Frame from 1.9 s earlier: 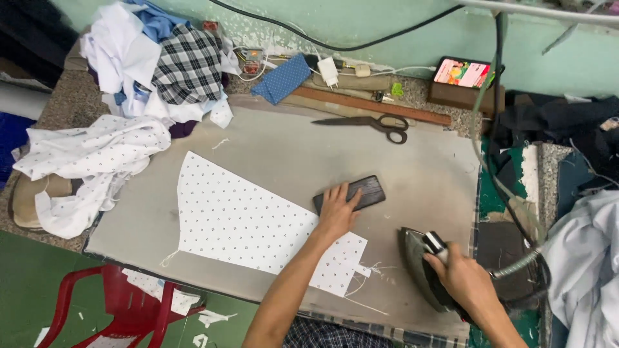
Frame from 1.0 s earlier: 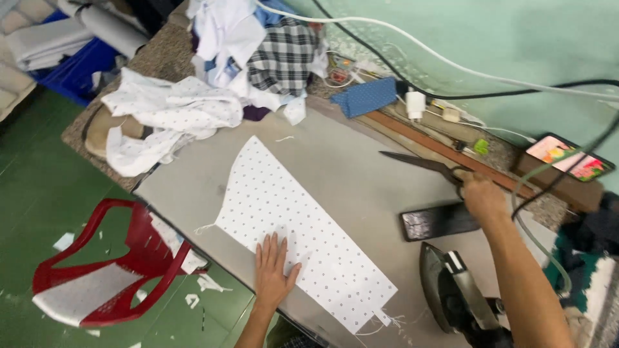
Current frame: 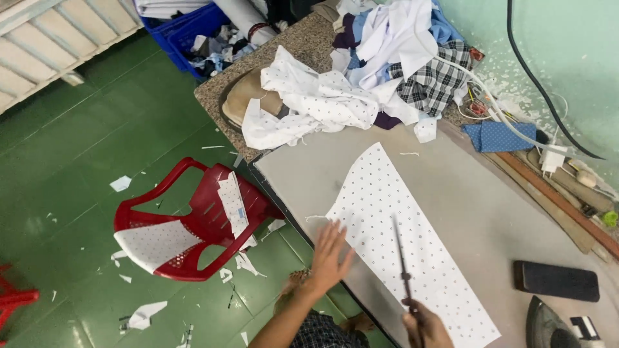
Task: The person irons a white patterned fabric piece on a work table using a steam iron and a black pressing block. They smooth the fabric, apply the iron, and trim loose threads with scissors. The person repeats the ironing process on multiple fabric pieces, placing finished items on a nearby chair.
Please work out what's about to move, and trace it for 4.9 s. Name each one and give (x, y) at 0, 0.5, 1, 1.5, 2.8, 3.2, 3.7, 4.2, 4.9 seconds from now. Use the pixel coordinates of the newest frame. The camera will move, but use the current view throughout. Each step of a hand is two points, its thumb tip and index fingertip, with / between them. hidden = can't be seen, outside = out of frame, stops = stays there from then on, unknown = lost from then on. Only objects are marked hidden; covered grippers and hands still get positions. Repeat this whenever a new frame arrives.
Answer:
large dark scissors: (405, 276) (322, 266) (322, 269) outside outside outside outside outside outside
left hand: (354, 251)/(347, 226) (316, 241)/(320, 218) (314, 239)/(319, 217) (316, 239)/(319, 216) outside outside stops
right hand: (401, 314)/(397, 307) (324, 292)/(314, 304) (315, 296)/(321, 312) outside outside outside outside outside outside

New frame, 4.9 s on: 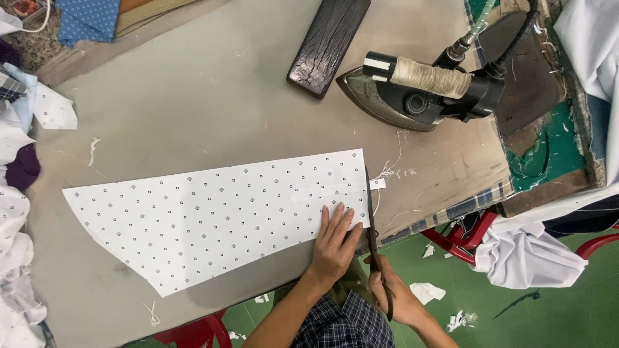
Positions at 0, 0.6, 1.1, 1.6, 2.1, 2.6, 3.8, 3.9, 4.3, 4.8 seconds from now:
black pressing block: (329, 43) (329, 43) (329, 43) (329, 43) (329, 43) (329, 43) (329, 43) (329, 43) (329, 43) (265, 61)
large dark scissors: (373, 235) (373, 231) (372, 221) (397, 210) (405, 203) (299, 136) (216, 106) stops
small white fabric scrap with threads: (378, 183) (378, 183) (378, 183) (378, 183) (378, 183) (378, 183) (378, 183) (382, 175) (434, 225) hidden
left hand: (359, 228)/(361, 224) (359, 229)/(361, 226) (361, 230)/(361, 226) (367, 230)/(362, 225) (365, 226)/(362, 222) (349, 231)/(345, 225) (134, 235)/(96, 243) (143, 237)/(101, 242) (302, 113)/(277, 96) (282, 101)/(244, 64)
right hand: (370, 272)/(361, 266) (370, 268)/(360, 265) (369, 254)/(362, 238) (414, 247)/(401, 245) (417, 240)/(415, 239) (318, 173)/(319, 138) (359, 218)/(377, 195) (354, 207)/(365, 174) (433, 239)/(445, 238) (450, 121)/(456, 79)

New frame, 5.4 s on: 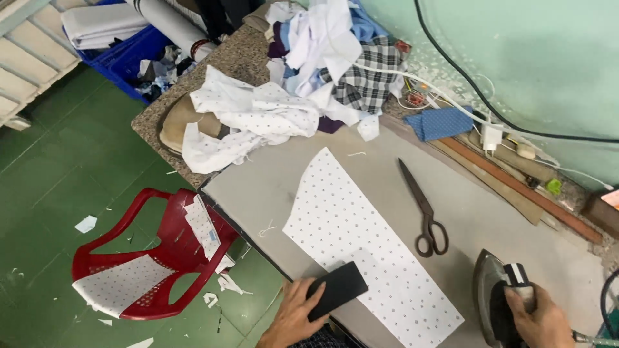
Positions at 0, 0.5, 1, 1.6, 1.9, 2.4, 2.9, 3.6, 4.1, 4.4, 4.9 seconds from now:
steam iron: (508, 302) (329, 196) (314, 174) (288, 205) (305, 223) (395, 317) outside outside (528, 327) (527, 326) (527, 319)
black pressing block: (335, 289) (286, 249) (244, 165) (243, 162) (252, 168) (336, 245) (419, 328) (566, 299) stops
left hand: (329, 316)/(324, 283) (281, 277)/(278, 243) (250, 184)/(242, 165) (243, 177)/(242, 165) (252, 186)/(245, 167) (318, 258)/(342, 245) (393, 341)/(416, 327) (442, 271)/(452, 258) (342, 271)/(338, 242) (253, 210)/(236, 194) (348, 196)/(355, 176)
right hand: (509, 289)/(528, 289) (314, 175)/(332, 178) (300, 149)/(318, 157) (272, 184)/(289, 194) (281, 206)/(296, 213) (367, 305)/(388, 296) outside outside outside/(558, 336) (511, 347)/(555, 338) (405, 288)/(418, 279)

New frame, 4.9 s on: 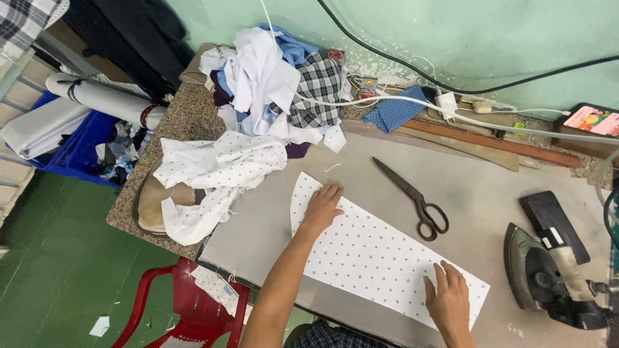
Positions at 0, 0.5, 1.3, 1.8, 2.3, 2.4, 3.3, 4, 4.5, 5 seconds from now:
white dotted sleeve piece: (375, 253) (324, 272) outside outside (267, 325) (314, 305) (386, 242) stops
steam iron: (549, 278) (549, 278) (549, 278) (549, 278) (549, 278) (549, 278) (549, 278) (547, 263) (565, 288) (400, 283)
left hand: (342, 210)/(341, 188) (243, 314)/(247, 311) outside outside (121, 320)/(123, 319) (184, 265)/(186, 261) (287, 249)/(287, 235) (267, 268)/(253, 251) (341, 275)/(330, 247) (319, 263)/(309, 236)
right hand: (427, 279)/(436, 266) (385, 260)/(370, 255) (136, 315)/(138, 325) (169, 296)/(167, 303) (382, 313)/(382, 301) (432, 304)/(430, 298) (453, 314)/(459, 302) (567, 304)/(591, 285) (558, 268)/(587, 274) (384, 280)/(403, 277)

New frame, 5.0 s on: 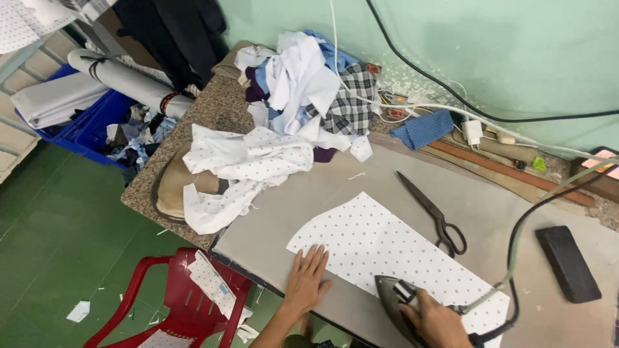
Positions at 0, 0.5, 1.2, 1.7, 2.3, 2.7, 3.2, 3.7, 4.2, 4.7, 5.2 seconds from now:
white dotted sleeve piece: (397, 259) (397, 259) (397, 259) (397, 259) (397, 259) (397, 259) (397, 259) (342, 279) (273, 331) outside outside
steam iron: (416, 311) (328, 265) (313, 257) (321, 263) outside outside (569, 334) (547, 332) stops
left hand: (334, 281)/(328, 252) (263, 251)/(255, 232) (254, 284)/(245, 262) (286, 278)/(274, 253) (303, 275)/(297, 247) (305, 276)/(298, 258) (328, 281)/(320, 262) (252, 324)/(245, 305) outside outside outside
right hand: (399, 306)/(418, 305) (298, 261)/(316, 257) (282, 256)/(297, 250) (287, 265)/(304, 257) outside outside outside outside/(380, 315) (333, 332)/(326, 329) (276, 340)/(266, 347) (230, 346)/(231, 347)

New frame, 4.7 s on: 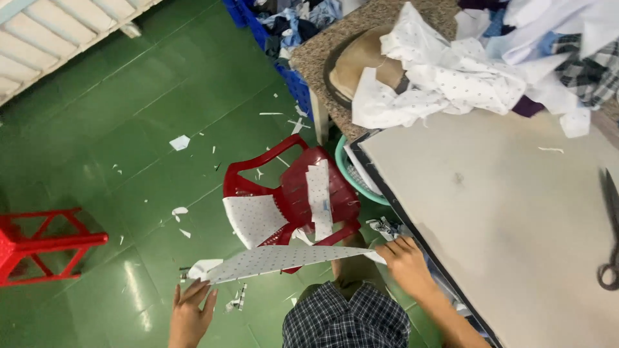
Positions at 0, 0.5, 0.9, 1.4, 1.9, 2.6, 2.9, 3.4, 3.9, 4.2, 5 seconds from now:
white dotted sleeve piece: (288, 258) (278, 275) (263, 233) (263, 233) (263, 233) (263, 233) (263, 233) (263, 233) hidden hidden hidden
large dark scissors: (612, 232) (612, 232) (612, 232) (612, 232) (612, 232) (612, 232) (612, 232) (612, 232) (612, 232) (611, 240) outside
narrow white dotted fabric strips: (319, 198) (319, 198) (319, 198) (319, 198) (319, 198) (317, 213) (309, 222) (353, 239) (580, 221) (508, 167) (508, 167)
left hand: (215, 294)/(212, 285) (183, 285)/(181, 286) (270, 250)/(263, 239) (336, 263)/(329, 260) (338, 287)/(335, 282) (327, 252)/(324, 247) (333, 242)/(325, 237) (378, 251)/(364, 240) (614, 201)/(581, 159) (505, 209)/(488, 184) (485, 224)/(480, 196)
right hand: (388, 250)/(378, 251) (329, 231)/(327, 233) (333, 213)/(334, 203) (361, 243)/(365, 239) (337, 219)/(332, 213) (335, 211)/(334, 215) (333, 228)/(330, 221) (378, 286)/(383, 267) (560, 344)/(577, 333) (605, 286)/outside (574, 222)/(596, 218)

